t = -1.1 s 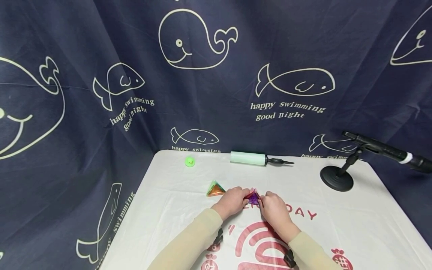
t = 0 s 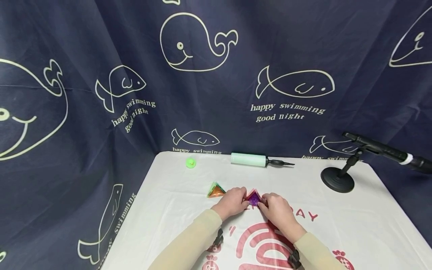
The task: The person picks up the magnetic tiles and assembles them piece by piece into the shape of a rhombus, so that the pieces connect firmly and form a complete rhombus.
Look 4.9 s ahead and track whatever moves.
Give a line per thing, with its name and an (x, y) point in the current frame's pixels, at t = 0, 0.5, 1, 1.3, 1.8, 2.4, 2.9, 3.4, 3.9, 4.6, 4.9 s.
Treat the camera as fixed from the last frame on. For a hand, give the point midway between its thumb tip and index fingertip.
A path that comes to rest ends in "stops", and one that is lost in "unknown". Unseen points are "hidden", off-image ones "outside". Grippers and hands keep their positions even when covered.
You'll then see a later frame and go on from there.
green and orange magnetic tile pyramid: (216, 191) (216, 191) (216, 191) (216, 191) (217, 191) (218, 190) (218, 190) (218, 190) (222, 190) (229, 191) (231, 192)
left hand: (251, 202) (248, 198) (226, 180) (216, 179) (218, 187) (217, 187) (218, 189) (219, 189) (222, 189) (229, 190) (231, 191)
right hand: (265, 203) (270, 195) (267, 190) (261, 191) (261, 193) (271, 197) (272, 199) (272, 199) (268, 198) (263, 197) (261, 196)

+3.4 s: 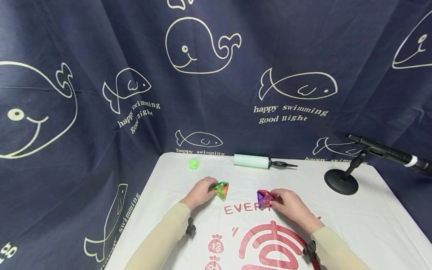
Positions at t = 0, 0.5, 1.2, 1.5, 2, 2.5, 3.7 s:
purple and red magnetic tile pyramid: (265, 199) (261, 198) (257, 197) (254, 197) (251, 195) stops
green and orange magnetic tile pyramid: (221, 191) (225, 191) (232, 192) (234, 192) (236, 193) stops
left hand: (222, 189) (225, 190) (232, 191) (234, 192) (235, 193) stops
right hand: (275, 200) (271, 199) (266, 198) (264, 197) (261, 196) (258, 195) (256, 192)

